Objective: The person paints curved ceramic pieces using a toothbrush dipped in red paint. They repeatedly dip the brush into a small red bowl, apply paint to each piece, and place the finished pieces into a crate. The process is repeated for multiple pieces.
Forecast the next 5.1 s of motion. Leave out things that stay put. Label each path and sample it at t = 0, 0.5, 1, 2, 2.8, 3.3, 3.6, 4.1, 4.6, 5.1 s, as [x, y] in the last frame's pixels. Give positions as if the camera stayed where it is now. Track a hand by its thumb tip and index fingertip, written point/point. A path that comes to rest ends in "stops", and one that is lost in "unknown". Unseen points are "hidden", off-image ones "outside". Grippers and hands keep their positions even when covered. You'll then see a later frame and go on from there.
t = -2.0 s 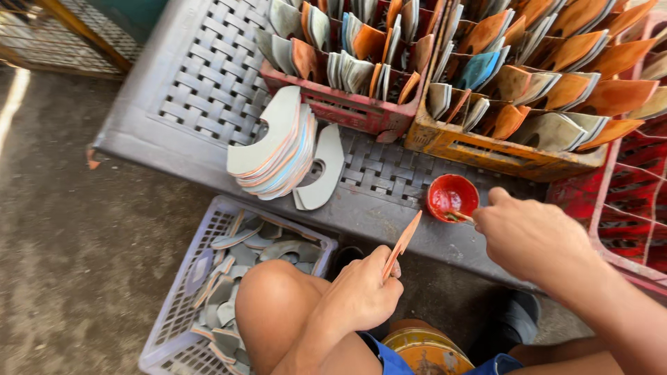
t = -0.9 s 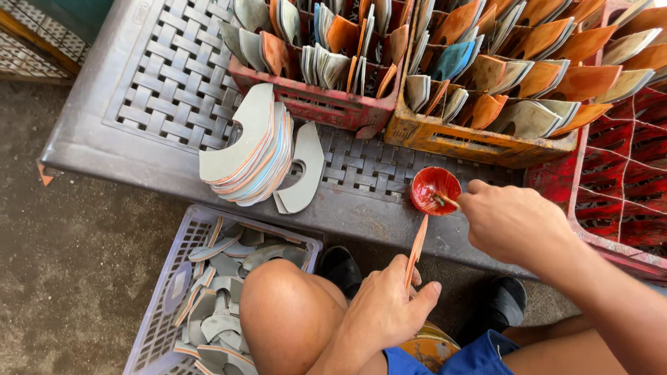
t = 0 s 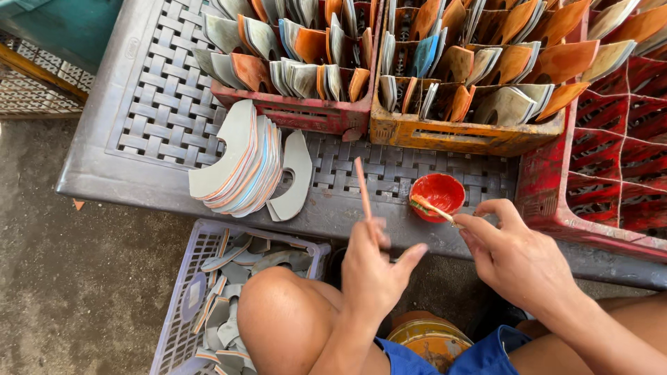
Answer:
green and white toothbrush: [442, 214] [458, 220] [494, 199] [446, 180] [435, 180] [484, 188] [483, 196] [433, 221] [413, 242] [469, 181]
small red bowl: [437, 198] [445, 201] [428, 189] [426, 187] [411, 181] [425, 189] stops
curved orange piece: [365, 198] [414, 175] [391, 166] [392, 168] [367, 168] [376, 175] [354, 181] [391, 205] [400, 208] [407, 208]
left hand: [423, 251]/[382, 228] [458, 226]/[419, 184] [438, 219]/[389, 174] [431, 213]/[393, 185] [411, 213]/[374, 183] [402, 201]/[385, 182] [370, 212]/[366, 210] [378, 243]/[394, 231] [402, 256]/[402, 245] [400, 257]/[396, 255]
right hand: [465, 239]/[459, 218] [478, 236]/[474, 221] [507, 225]/[509, 204] [424, 216]/[461, 173] [421, 211]/[443, 173] [441, 218]/[471, 186] [457, 219]/[478, 189] [448, 248]/[446, 214] [443, 259]/[437, 229] [473, 222]/[476, 191]

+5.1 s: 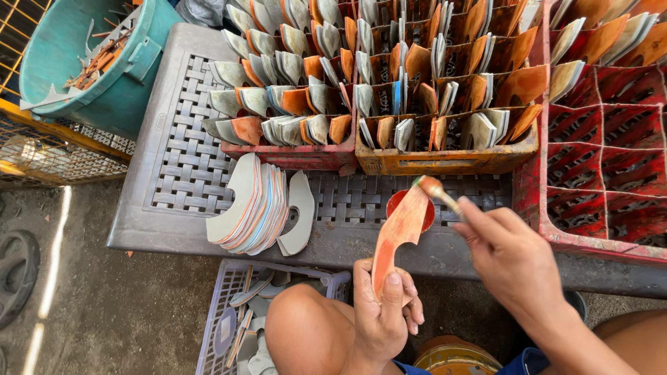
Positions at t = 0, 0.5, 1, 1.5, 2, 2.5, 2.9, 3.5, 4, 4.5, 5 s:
green and white toothbrush: [448, 201] [451, 212] [438, 226] [403, 277] [422, 255] [399, 292] [431, 237] [477, 197] [418, 206] [417, 211] [426, 203]
curved orange piece: [397, 230] [395, 237] [388, 239] [390, 248] [390, 258] [388, 257] [379, 249] [366, 229] [340, 216] [335, 215] [358, 208]
left hand: [392, 276]/[393, 274] [382, 279]/[379, 274] [374, 276]/[373, 275] [341, 294]/[377, 276] [337, 305]/[378, 280] [332, 315]/[374, 280] [320, 297]/[367, 276] [342, 270]/[360, 253] [338, 247]/[333, 240] [334, 246]/[330, 240] [358, 239]/[352, 238]
right hand: [458, 239]/[456, 210] [470, 238]/[469, 212] [463, 262]/[454, 234] [438, 296]/[416, 265] [439, 287]/[420, 260] [438, 299]/[415, 271] [450, 271]/[438, 240] [493, 229]/[488, 193] [445, 223]/[440, 208] [445, 218]/[451, 219] [444, 216]/[447, 201]

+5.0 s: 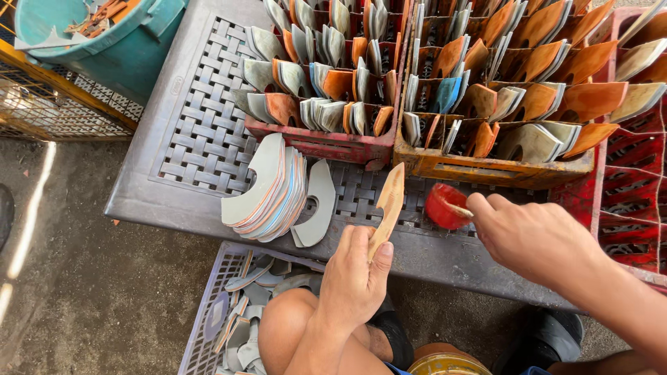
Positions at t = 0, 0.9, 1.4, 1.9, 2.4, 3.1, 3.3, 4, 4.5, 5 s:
green and white toothbrush: [462, 211] [460, 199] [473, 211] [478, 222] [461, 233] [509, 237] [495, 221] [466, 192] [511, 208] [486, 233]
small red bowl: [448, 206] [448, 200] [447, 207] [445, 217] [433, 236] [420, 228] [420, 223] [430, 197] stops
curved orange piece: [391, 208] [420, 250] [415, 248] [403, 259] [417, 211] [416, 194] [419, 195] [410, 196] [357, 195] [360, 196]
left hand: [390, 243]/[378, 239] [411, 272]/[389, 276] [404, 275]/[382, 278] [393, 280]/[370, 284] [431, 288]/[391, 223] [438, 270]/[405, 198] [441, 278]/[401, 193] [437, 270]/[399, 210] [373, 236]/[348, 221] [354, 229]/[338, 227]
right hand: [481, 228]/[485, 212] [481, 211]/[489, 212] [462, 234]/[475, 232] [467, 237]/[464, 219] [457, 241]/[451, 243] [504, 273]/[510, 244] [467, 251]/[469, 226] [446, 221]/[475, 207] [497, 234]/[507, 206] [512, 241]/[514, 243]

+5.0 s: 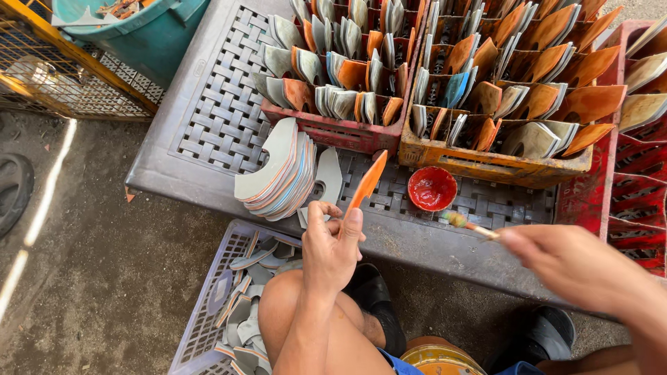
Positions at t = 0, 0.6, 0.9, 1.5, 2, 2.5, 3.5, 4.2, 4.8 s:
green and white toothbrush: [482, 230] [470, 238] [451, 250] [566, 196] [490, 254] [499, 235] [496, 218] [484, 231] [470, 259]
curved orange piece: [366, 185] [438, 221] [432, 222] [446, 228] [457, 237] [456, 248] [446, 241] stops
left hand: [358, 214]/[343, 214] [433, 263]/[430, 264] [435, 267]/[427, 263] [420, 283]/[413, 252] [445, 284]/[418, 255] [437, 291]/[420, 266] [431, 282]/[417, 256] [429, 281]/[416, 253] [443, 304]/[414, 245]
right hand: [506, 237]/[508, 242] [494, 264]/[483, 248] [475, 273]/[464, 260] [540, 228]/[512, 213] [504, 265]/[505, 254] [520, 258]/[520, 244] [500, 245]/[510, 233] [503, 236]/[507, 224] [497, 265]/[496, 249]

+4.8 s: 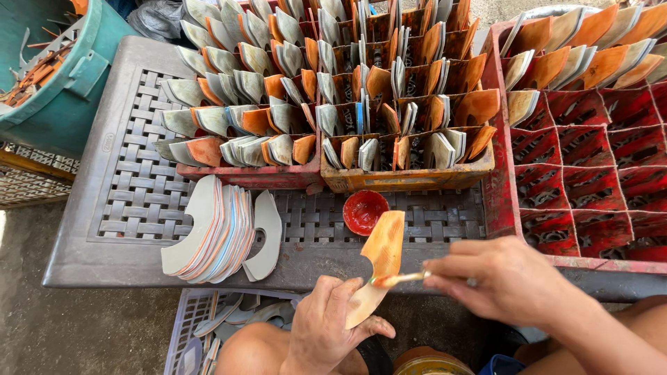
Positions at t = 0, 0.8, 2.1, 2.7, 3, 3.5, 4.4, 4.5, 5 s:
green and white toothbrush: [409, 277] [412, 272] [427, 265] [404, 300] [433, 260] [443, 195] [372, 208] [366, 204] [368, 211]
curved orange piece: [382, 266] [381, 265] [378, 263] [384, 274] [376, 254] [300, 245] [282, 256] [280, 254] [294, 247]
left hand: [395, 328]/[355, 275] [400, 332]/[336, 263] [383, 306]/[328, 254] [396, 320]/[325, 245] [402, 307]/[368, 250] [323, 268]/[310, 244] [303, 276]/[289, 250] [300, 275]/[288, 248] [322, 274]/[311, 252]
right hand: [434, 277]/[430, 260] [426, 293]/[428, 274] [447, 304]/[436, 252] [422, 298]/[397, 254] [394, 307]/[390, 253] [430, 247]/[457, 205] [402, 221]/[405, 219] [392, 219]/[399, 219] [396, 223]/[401, 220]

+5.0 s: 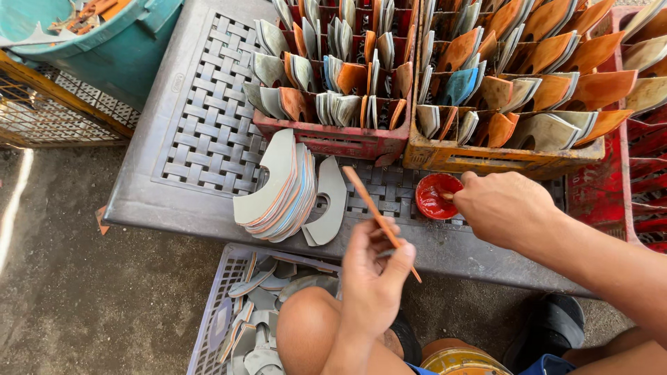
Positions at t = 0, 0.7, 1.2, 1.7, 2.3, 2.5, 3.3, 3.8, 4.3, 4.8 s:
green and white toothbrush: [447, 196] [471, 192] [543, 167] [589, 168] [510, 232] [502, 254] [504, 265] [520, 229] [507, 227] [514, 240]
small red bowl: [439, 196] [445, 207] [443, 218] [464, 227] stops
curved orange piece: [378, 219] [431, 214] [416, 219] [368, 218] [455, 261] [474, 271] [476, 277] [468, 278] [472, 280] [459, 247]
left hand: [410, 250]/[394, 226] [455, 237]/[436, 203] [441, 236]/[423, 212] [386, 231]/[374, 212] [446, 286]/[465, 259] [464, 299]/[484, 269] [487, 321]/[482, 281] [483, 323]/[478, 284] [487, 334]/[484, 295] [436, 280]/[442, 247]
right hand: [480, 212]/[483, 210] [499, 197]/[499, 191] [588, 175]/[580, 177] [628, 195]/[603, 185] [536, 255]/[525, 242] [527, 276]/[519, 252] [524, 275]/[516, 253] [525, 260]/[527, 242] [525, 250]/[528, 229] [559, 268]/[550, 245]

